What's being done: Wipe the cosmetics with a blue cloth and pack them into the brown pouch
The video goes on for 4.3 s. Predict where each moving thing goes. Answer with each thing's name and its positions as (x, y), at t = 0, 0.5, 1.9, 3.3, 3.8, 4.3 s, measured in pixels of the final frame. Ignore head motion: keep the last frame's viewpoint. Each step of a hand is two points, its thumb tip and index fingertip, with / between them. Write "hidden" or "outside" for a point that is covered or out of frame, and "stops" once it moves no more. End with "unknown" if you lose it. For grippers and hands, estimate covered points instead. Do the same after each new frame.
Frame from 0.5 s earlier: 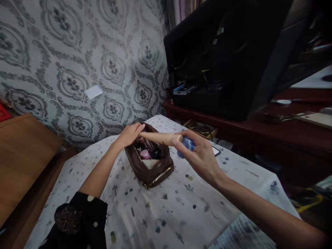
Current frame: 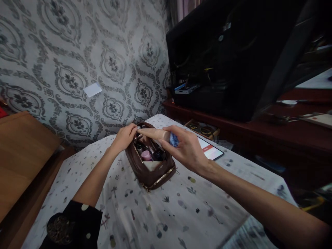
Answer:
beige cosmetic tube: (155, 134) (149, 137) (146, 137) (150, 144) (147, 141) (141, 137)
blue cloth: (174, 140) (166, 142) (133, 113) (143, 128) (148, 136) (143, 142)
left hand: (137, 128)/(139, 131) (136, 131)/(138, 134) (138, 138)/(138, 140) (135, 137)/(137, 130) (137, 128)/(140, 128) (134, 128)/(136, 125)
right hand: (160, 139)/(162, 136) (157, 139)/(155, 134) (134, 120)/(134, 117) (139, 129)/(137, 128) (144, 135)/(147, 135) (145, 149)/(139, 134)

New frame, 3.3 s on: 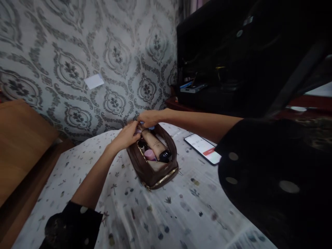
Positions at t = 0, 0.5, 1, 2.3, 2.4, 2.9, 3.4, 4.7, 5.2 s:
beige cosmetic tube: (154, 142) (152, 140) (146, 135) (148, 140) (148, 141) (149, 144) (146, 141) stops
blue cloth: (147, 125) (152, 134) (146, 140) (159, 140) (159, 142) (160, 141) (153, 134) (169, 136) (179, 157)
left hand: (138, 134)/(140, 127) (140, 125)/(143, 125) (136, 124)/(139, 121) (134, 127)/(140, 126) (134, 127)/(140, 124) (135, 128)/(142, 128) (135, 126)/(140, 128) (158, 164)/(153, 151) (151, 156)/(153, 160)
right hand: (142, 126)/(140, 125) (148, 133)/(151, 133) (148, 147)/(142, 131) (148, 144)/(150, 141) (147, 144)/(148, 139) (148, 145)/(149, 143) (144, 131)/(147, 133) (166, 131)/(162, 132) (169, 153)/(168, 151)

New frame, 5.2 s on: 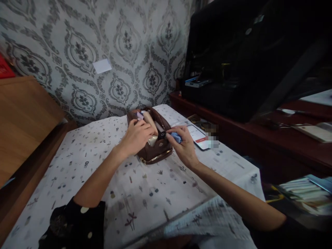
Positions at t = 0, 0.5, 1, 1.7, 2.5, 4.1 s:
blue cloth: (176, 137) (174, 139) (172, 136) (177, 140) (96, 140) (94, 150)
left hand: (153, 134)/(153, 138) (147, 131)/(150, 133) (154, 135)/(158, 129) (158, 138)/(159, 127) (97, 140)/(95, 135) (134, 117)/(134, 112)
right hand: (167, 133)/(167, 132) (164, 137)/(164, 132) (162, 137)/(159, 130) (173, 133)/(169, 129) (176, 131)/(173, 133) (148, 104)/(147, 107)

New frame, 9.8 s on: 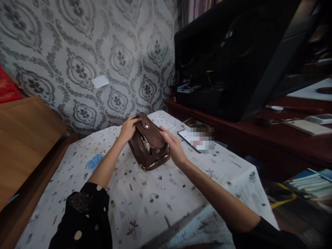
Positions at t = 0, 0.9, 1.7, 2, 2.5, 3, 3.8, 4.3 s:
brown leather pouch: (149, 142) (147, 141) (148, 142) (147, 142) (148, 142) (148, 142) (146, 141) (142, 140)
left hand: (133, 125)/(142, 119) (157, 150)/(151, 130) (153, 148)/(153, 133) (149, 144)/(152, 134) (146, 145)/(152, 134) (146, 146)/(151, 135) (153, 148)/(150, 135) (152, 152)/(144, 130)
right hand: (163, 133)/(155, 132) (162, 138)/(158, 133) (161, 140)/(159, 136) (158, 135)/(158, 136) (154, 130)/(153, 123) (139, 125)/(143, 120) (142, 120)/(144, 122) (146, 133)/(149, 125)

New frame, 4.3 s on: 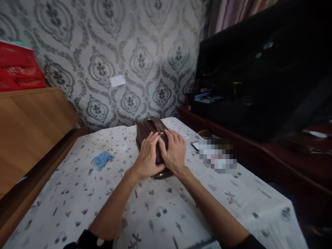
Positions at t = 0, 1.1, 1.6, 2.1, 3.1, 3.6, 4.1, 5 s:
left hand: (164, 160)/(160, 135) (140, 120)/(140, 125) unknown
right hand: (160, 138)/(163, 130) (152, 144)/(162, 130) stops

